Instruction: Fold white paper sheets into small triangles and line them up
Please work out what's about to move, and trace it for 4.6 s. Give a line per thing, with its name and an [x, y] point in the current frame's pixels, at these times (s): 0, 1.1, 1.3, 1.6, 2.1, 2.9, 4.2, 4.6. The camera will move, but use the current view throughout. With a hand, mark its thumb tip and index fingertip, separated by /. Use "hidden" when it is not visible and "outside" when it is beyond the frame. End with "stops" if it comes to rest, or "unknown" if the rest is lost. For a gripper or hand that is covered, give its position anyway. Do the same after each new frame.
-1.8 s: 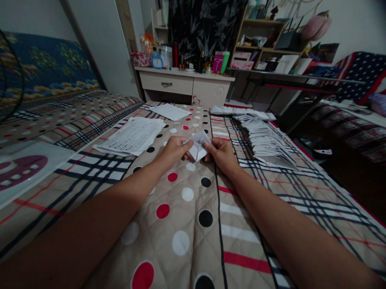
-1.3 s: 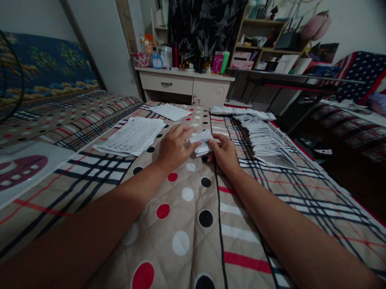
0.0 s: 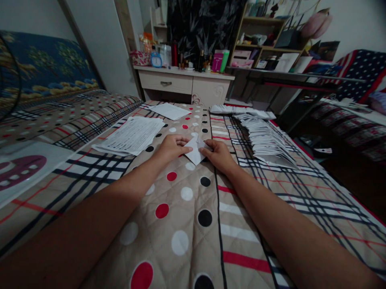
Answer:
small folded white paper: [195, 149] [195, 158] [195, 158] [195, 157] [197, 155] [197, 157] [194, 157] [183, 159]
left hand: [194, 150]/[192, 143] [187, 156]/[192, 156] [186, 157]/[192, 157] [193, 154]/[191, 152] [196, 154]/[190, 152] [201, 151]/[196, 154] [189, 144]/[185, 146] [186, 143]/[184, 147]
right hand: [200, 150]/[200, 151] [203, 156]/[198, 154] [202, 157]/[197, 153] [202, 157]/[197, 153] [198, 149]/[199, 150] [198, 148]/[203, 157] [205, 154]/[205, 160] [188, 168]/[194, 174]

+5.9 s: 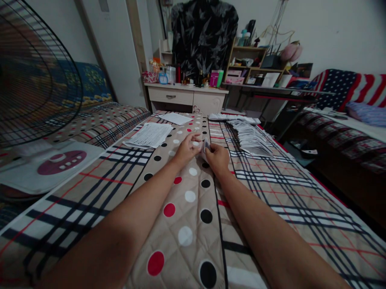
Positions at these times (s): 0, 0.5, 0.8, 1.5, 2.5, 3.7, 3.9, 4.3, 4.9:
small folded white paper: [204, 149] [206, 147] [202, 147] [200, 146] [202, 150] [202, 147] [201, 151] [199, 157] [197, 148]
left hand: [202, 150]/[203, 138] [205, 157]/[204, 150] [205, 155]/[199, 153] [202, 152]/[198, 141] [204, 148]/[200, 150] [204, 147]/[198, 154] [203, 148]/[198, 155] [205, 146]/[197, 155] [196, 137]/[195, 145]

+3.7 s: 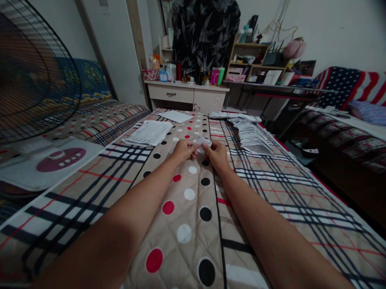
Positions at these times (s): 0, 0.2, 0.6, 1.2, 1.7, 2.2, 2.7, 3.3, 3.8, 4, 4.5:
small folded white paper: [202, 144] [201, 148] [199, 155] [197, 146] [201, 147] [201, 149] [200, 149] [202, 148] [201, 145] [202, 144] [201, 148]
left hand: [204, 145]/[198, 152] [203, 146]/[198, 153] [206, 144]/[197, 153] [196, 135]/[195, 143] [201, 141]/[204, 139] [202, 142]/[203, 142] [197, 143]/[198, 143] [192, 152]/[196, 150] [196, 148]/[190, 148] [196, 148]/[191, 147] [198, 150]/[199, 147]
right hand: [203, 144]/[206, 149] [204, 143]/[206, 151] [199, 147]/[203, 154] [205, 141]/[206, 142] [205, 144]/[203, 144] [205, 144]/[202, 146] [206, 144]/[202, 145] [214, 143]/[210, 143] unknown

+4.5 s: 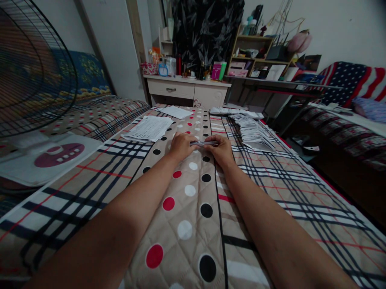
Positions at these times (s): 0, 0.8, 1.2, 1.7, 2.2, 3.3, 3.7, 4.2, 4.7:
left hand: [199, 146]/[199, 143] [194, 144]/[194, 144] [194, 134]/[188, 141] [201, 136]/[197, 145] [200, 134]/[199, 146] [194, 142]/[200, 139] [191, 140]/[193, 141] [191, 141]/[192, 144] [195, 134]/[198, 141]
right hand: [203, 146]/[205, 142] [209, 141]/[210, 141] [214, 137]/[215, 144] [213, 133]/[215, 141] [212, 131]/[210, 142] [211, 140]/[211, 136] [207, 147]/[201, 141] [205, 149]/[200, 143] [207, 143]/[205, 142]

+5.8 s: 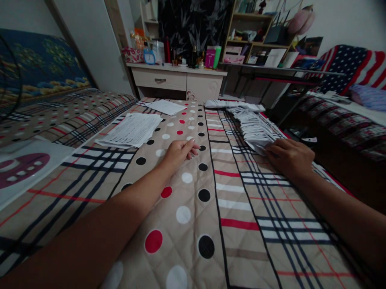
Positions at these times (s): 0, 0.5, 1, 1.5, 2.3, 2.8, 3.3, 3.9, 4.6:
small folded white paper: [261, 148] [256, 138] [265, 139] stops
left hand: [195, 139]/[200, 149] [199, 149]/[202, 152] [196, 146]/[200, 148] [143, 149]/[144, 133] [141, 149]/[139, 143] [140, 142]/[137, 143] [138, 141]/[133, 145] [141, 146]/[137, 142] [139, 142]/[140, 139]
right hand: [266, 149]/[269, 153] [262, 142]/[262, 146] [218, 150]/[213, 148] [195, 157]/[188, 158] [195, 158]/[188, 158] stops

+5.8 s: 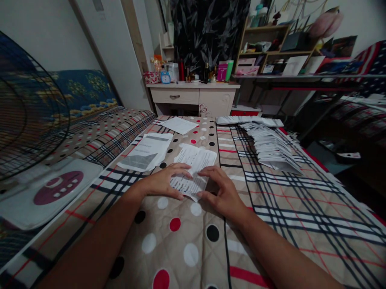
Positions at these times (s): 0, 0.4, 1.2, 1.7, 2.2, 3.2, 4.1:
white printed paper sheet: [193, 170] [195, 166] [196, 161] [201, 166] [203, 172] [201, 170] [196, 179]
left hand: [182, 200]/[192, 179] [186, 185]/[187, 185] [179, 173]/[180, 170] [187, 172]/[185, 164] [189, 176]/[196, 167] [200, 185]/[208, 174] [187, 173]/[196, 172]
right hand: [199, 192]/[198, 175] [195, 197]/[192, 187] [214, 183]/[207, 170] [215, 172]/[214, 167] [219, 179]/[211, 164] [203, 186]/[208, 167] [211, 189]/[200, 190]

